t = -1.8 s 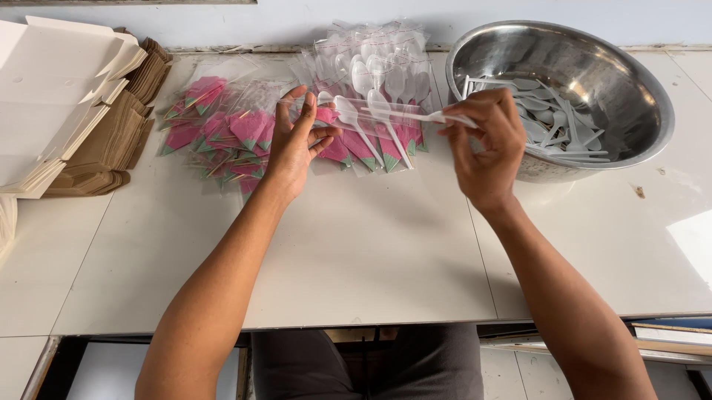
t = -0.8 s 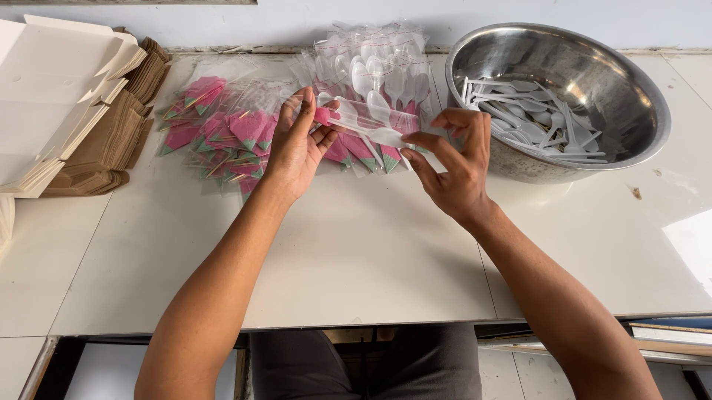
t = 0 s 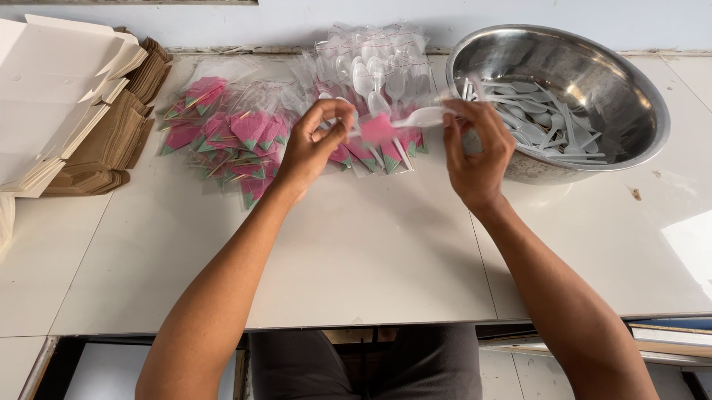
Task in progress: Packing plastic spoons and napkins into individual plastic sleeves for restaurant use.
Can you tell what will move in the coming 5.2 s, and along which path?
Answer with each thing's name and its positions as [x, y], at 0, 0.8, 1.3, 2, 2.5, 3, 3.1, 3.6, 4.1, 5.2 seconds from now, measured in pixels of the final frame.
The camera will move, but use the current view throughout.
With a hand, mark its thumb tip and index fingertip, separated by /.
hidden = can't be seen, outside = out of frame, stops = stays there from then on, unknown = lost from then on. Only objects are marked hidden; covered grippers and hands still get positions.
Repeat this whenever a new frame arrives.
white plastic spoon: [406, 122] [378, 120] stops
clear sleeve with pink napkin: hidden hidden hidden hidden hidden hidden hidden [252, 122] [248, 119] [251, 77]
left hand: [352, 114]/[351, 100] [370, 158]/[372, 150] [331, 148]/[323, 130] [349, 162]/[338, 129] [347, 160]/[339, 126] [343, 157]/[339, 124] [343, 157]/[339, 123] [337, 154]/[332, 116] [267, 133]/[249, 118] [245, 95]/[246, 96]
right hand: [451, 114]/[445, 102] [388, 164]/[397, 114] [426, 145]/[417, 125] [396, 154]/[401, 133] [398, 147]/[392, 122] [386, 159]/[392, 122] [386, 159]/[392, 122] [390, 160]/[398, 114] [393, 154]/[397, 117] [397, 151]/[394, 115]

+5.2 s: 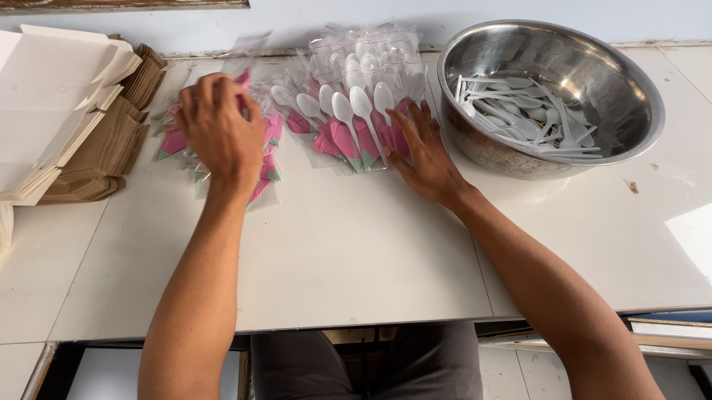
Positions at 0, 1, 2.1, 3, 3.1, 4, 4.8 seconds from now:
clear sleeve with pink napkin: [240, 80] [364, 177] [363, 183] [348, 178] [349, 180] [365, 144] [374, 99]
left hand: [236, 98]/[236, 100] [364, 134]/[365, 127] [364, 136]/[336, 116] [364, 140]/[366, 141] [364, 148]/[363, 150] [361, 153]/[355, 142] [318, 116]/[301, 96]
right hand: [390, 150]/[386, 114] [378, 165]/[368, 163] [376, 158]/[381, 154] [387, 145]/[380, 117] [385, 148]/[380, 120] [407, 133]/[408, 130] [421, 117]/[405, 109]

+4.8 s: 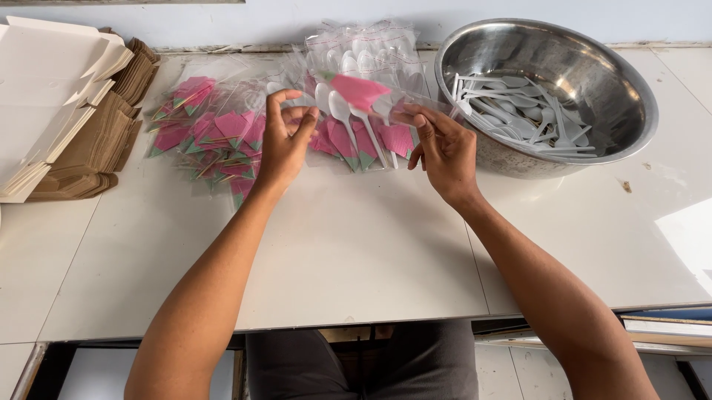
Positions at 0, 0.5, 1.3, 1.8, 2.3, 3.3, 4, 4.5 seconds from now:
clear sleeve with pink napkin: [373, 97] [346, 115] [332, 112] [329, 108] [330, 108] [327, 103] [310, 93] [305, 92]
white plastic spoon: hidden hidden hidden hidden [507, 116] [544, 45] [426, 92] [409, 108]
left hand: [316, 114]/[299, 93] [323, 110]/[297, 66] [302, 95]/[288, 81] [299, 90]/[285, 77] [299, 90]/[286, 77] [298, 89]/[290, 76] [272, 81]/[264, 80] [263, 78]/[262, 91]
right hand: [420, 115]/[403, 107] [373, 159]/[367, 138] [472, 93]/[462, 81] [508, 136]/[504, 129] [513, 123]/[512, 112] [558, 26]/[561, 30] [439, 114]/[422, 88] [429, 108]/[417, 103]

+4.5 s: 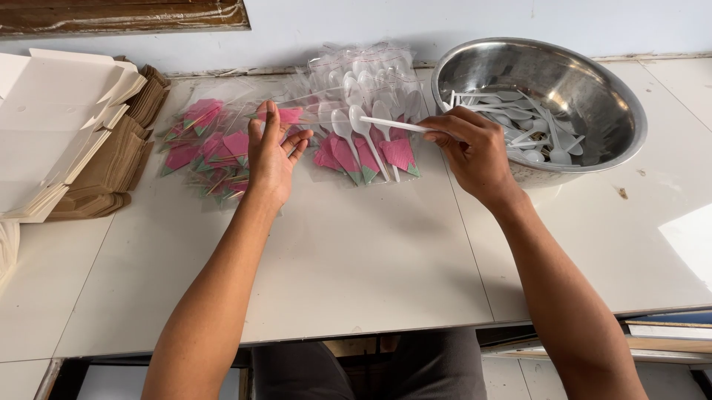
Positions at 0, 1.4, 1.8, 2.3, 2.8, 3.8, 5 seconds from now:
clear sleeve with pink napkin: [309, 113] [347, 136] [348, 137] [349, 143] [372, 149] [379, 140] [390, 135]
white plastic spoon: [409, 127] [383, 137] [366, 148] [355, 147] [385, 150] [387, 124] [389, 126]
left hand: [271, 103]/[268, 113] [310, 115]/[310, 103] [305, 114]/[305, 103] [311, 116]/[317, 106] [335, 137]/[334, 130] [342, 152]/[341, 142] [250, 143]/[245, 147]
right hand: [428, 127]/[417, 123] [431, 139]/[427, 146] [390, 160]/[393, 147] [390, 155]/[377, 141] [423, 133]/[411, 124] [388, 168]/[377, 149] [386, 172]/[377, 142]

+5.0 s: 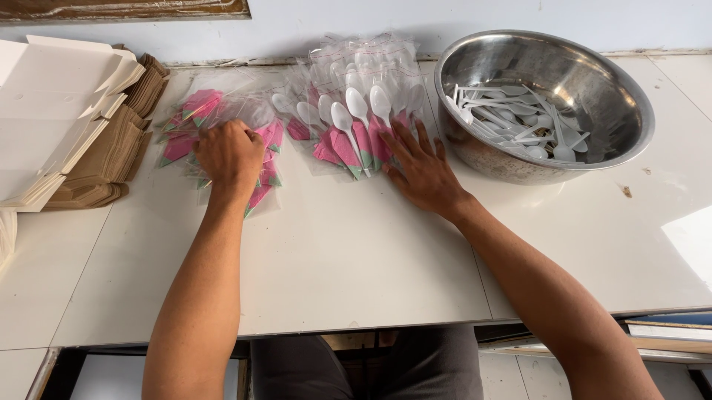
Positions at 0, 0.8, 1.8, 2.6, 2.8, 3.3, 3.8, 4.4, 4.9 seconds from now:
clear sleeve with pink napkin: [236, 126] [234, 100] [386, 150] [385, 147] [386, 149] [387, 146] [388, 159] [392, 154] [373, 183]
left hand: [249, 134]/[244, 139] [212, 101]/[215, 87] [320, 127]/[330, 114] [252, 149]/[256, 143] [287, 147]/[287, 139] [293, 149]/[304, 138] [293, 148]/[298, 127] [300, 140]/[299, 118] [359, 141]/[364, 137]
right hand: [387, 166]/[377, 135] [382, 162]/[381, 123] [402, 149]/[390, 138] [401, 147]/[399, 152] [396, 152]/[391, 156] [409, 147]/[396, 132] [408, 152]/[390, 143] [412, 137]/[395, 133] [378, 164]/[368, 170]

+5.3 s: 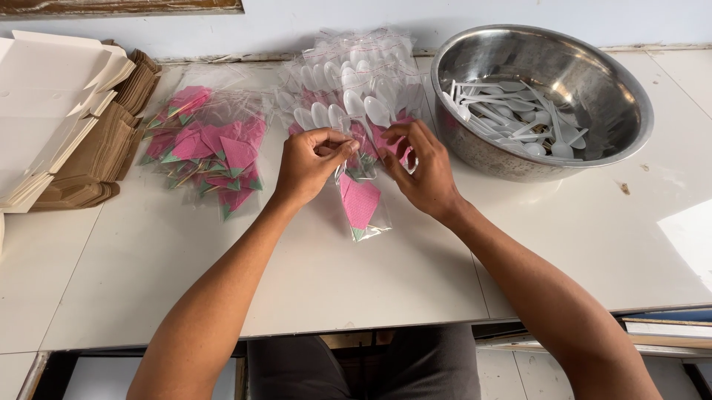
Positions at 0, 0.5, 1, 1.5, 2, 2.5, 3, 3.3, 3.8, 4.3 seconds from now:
clear sleeve with pink napkin: [359, 191] [362, 202] [352, 174] [355, 126] [360, 115] [347, 120] [338, 125] [335, 131] [333, 127] [332, 124]
left hand: [352, 148]/[351, 146] [371, 164]/[364, 160] [358, 153]/[361, 150] [335, 141]/[330, 116] [321, 119]/[301, 95] [316, 106]/[285, 87] [323, 113]/[286, 78] [314, 110]/[281, 86] [301, 103]/[274, 88] [307, 105]/[285, 86]
right hand: [384, 148]/[386, 136] [376, 157]/[371, 157] [392, 144]/[391, 137] [411, 122]/[408, 115] [402, 130]/[390, 119] [371, 159]/[358, 141] [371, 163]/[358, 139] [373, 158]/[361, 130] [473, 85]/[464, 87] [521, 142]/[499, 139]

